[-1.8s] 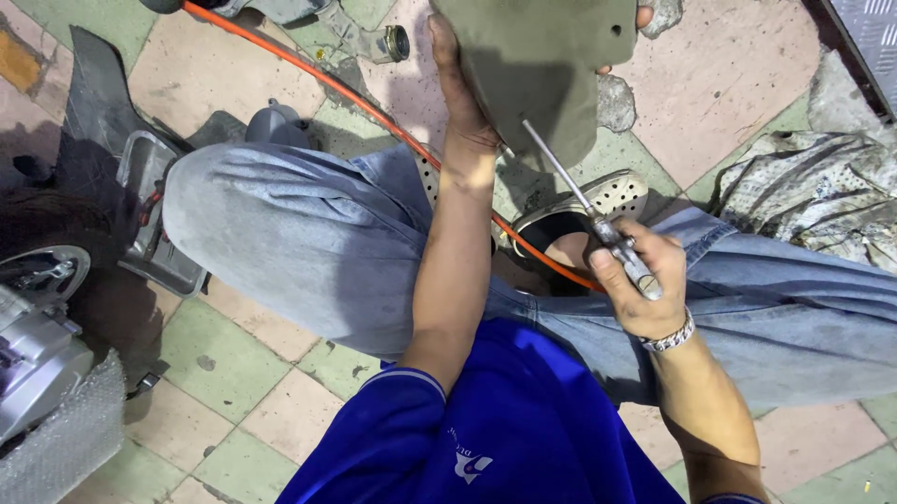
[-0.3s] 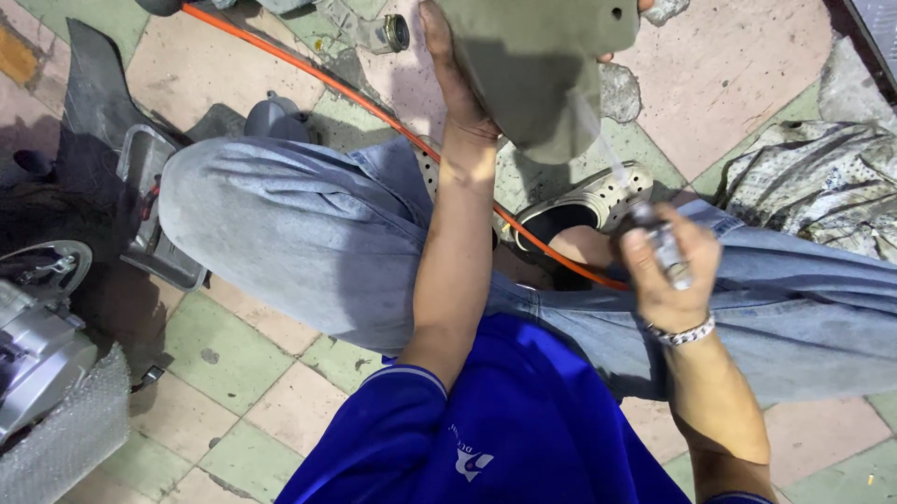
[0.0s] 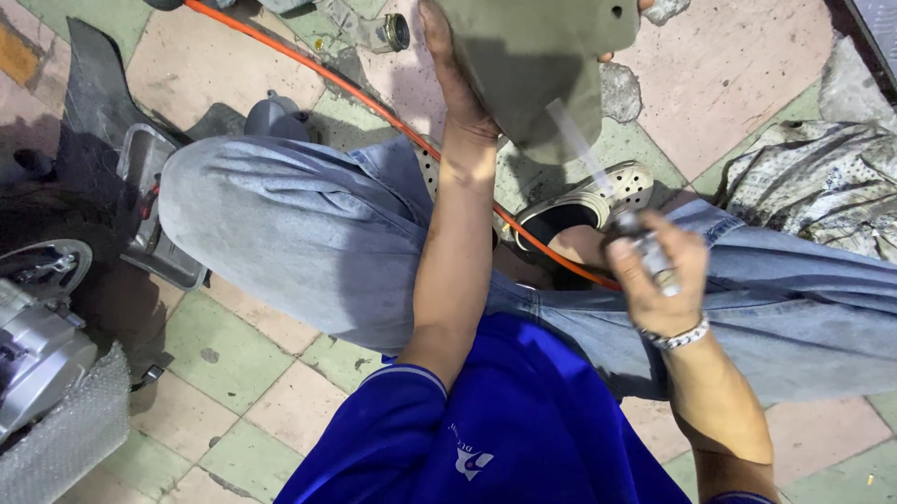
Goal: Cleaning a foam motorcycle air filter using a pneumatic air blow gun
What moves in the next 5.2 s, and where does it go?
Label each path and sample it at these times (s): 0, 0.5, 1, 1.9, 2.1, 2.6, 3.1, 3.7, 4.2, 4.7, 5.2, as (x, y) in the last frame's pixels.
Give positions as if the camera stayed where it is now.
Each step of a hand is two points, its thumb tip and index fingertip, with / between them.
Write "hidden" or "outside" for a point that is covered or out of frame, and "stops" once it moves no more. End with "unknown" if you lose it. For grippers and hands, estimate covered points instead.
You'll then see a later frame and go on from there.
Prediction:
olive-green foam air filter: (540, 63) (541, 64) (531, 63) (553, 64) (571, 39) (525, 7) (543, 12) (565, 19) (563, 25) stops
metal air blow gun: (632, 230) (599, 244) (660, 209) (676, 143) (651, 142) (691, 154) (667, 190) (655, 203) (651, 200) (641, 212) (633, 210)
left hand: (427, 24)/outside (427, 18)/outside (422, 23)/outside (439, 31)/outside (486, 37)/(521, 10) (455, 28)/outside (471, 35)/(512, 13) (491, 34)/(532, 10) (499, 37)/(537, 8) (487, 37)/(530, 6) (491, 35)/outside
right hand: (611, 243)/(618, 256) (577, 266)/(596, 271) (641, 221)/(646, 239) (611, 156)/(648, 144) (590, 153)/(628, 135) (676, 170)/(670, 146) (667, 193)/(648, 207) (652, 206)/(630, 219) (653, 209)/(639, 198) (636, 217)/(614, 237) (632, 223)/(618, 226)

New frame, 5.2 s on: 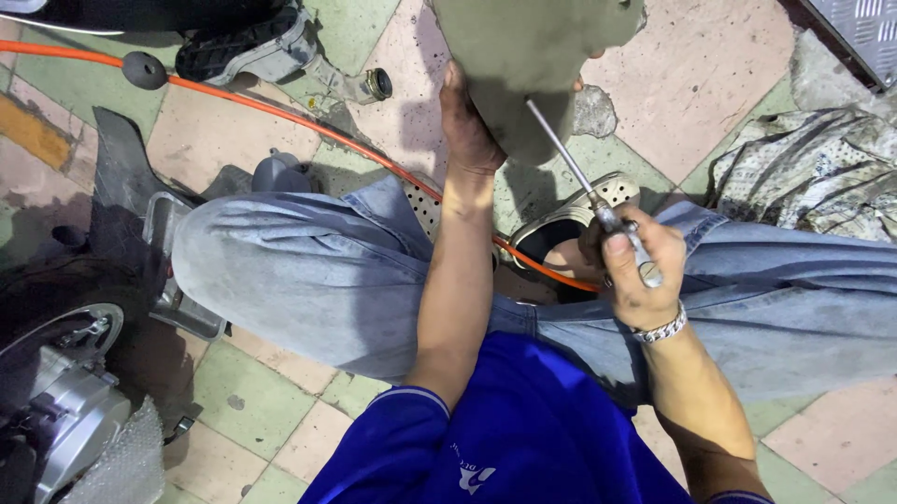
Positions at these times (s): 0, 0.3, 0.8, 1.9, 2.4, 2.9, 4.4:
olive-green foam air filter: (526, 59) (523, 60) (515, 61) (518, 63) (511, 66) (508, 66) (496, 63)
metal air blow gun: (611, 221) (604, 225) (620, 223) (611, 231) (610, 226) (630, 223) (615, 224)
left hand: (458, 72)/(488, 34) (451, 69)/(486, 37) (446, 75)/(496, 19) (449, 68)/(500, 11) (435, 71)/(502, 5) (429, 68)/(502, 1) (415, 66)/(467, 16)
right hand: (610, 235)/(601, 238) (603, 241)/(596, 241) (617, 233)/(603, 246) (603, 241)/(590, 248) (604, 236)/(598, 246) (628, 236)/(620, 221) (610, 235)/(605, 254)

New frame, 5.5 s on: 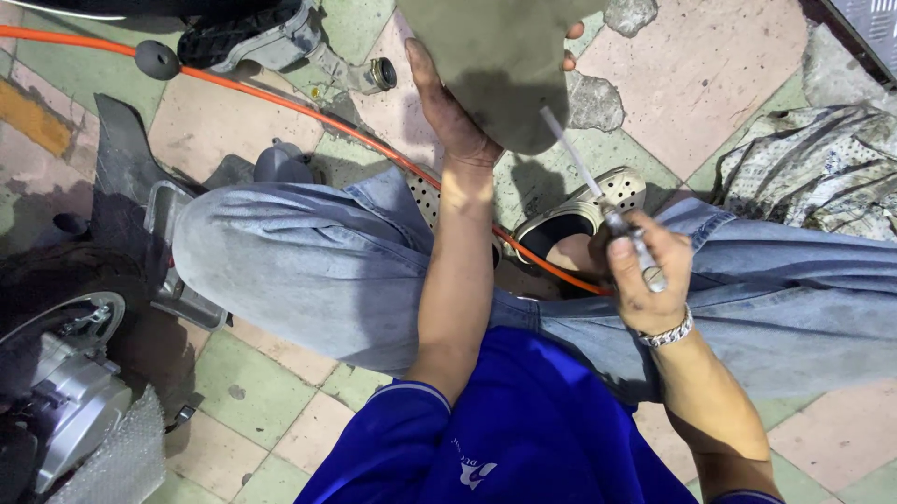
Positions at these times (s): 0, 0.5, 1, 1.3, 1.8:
olive-green foam air filter: (495, 56) (484, 54) (476, 55) (477, 56) (466, 55)
left hand: (413, 54)/outside (401, 57)/(445, 3) (393, 56)/outside (395, 59)/(444, 4) (383, 60)/(425, 6)
right hand: (615, 238)/(605, 250) (613, 241)/(600, 241) (629, 232)/(625, 246) (619, 243)/(610, 256) (603, 256)/(598, 265)

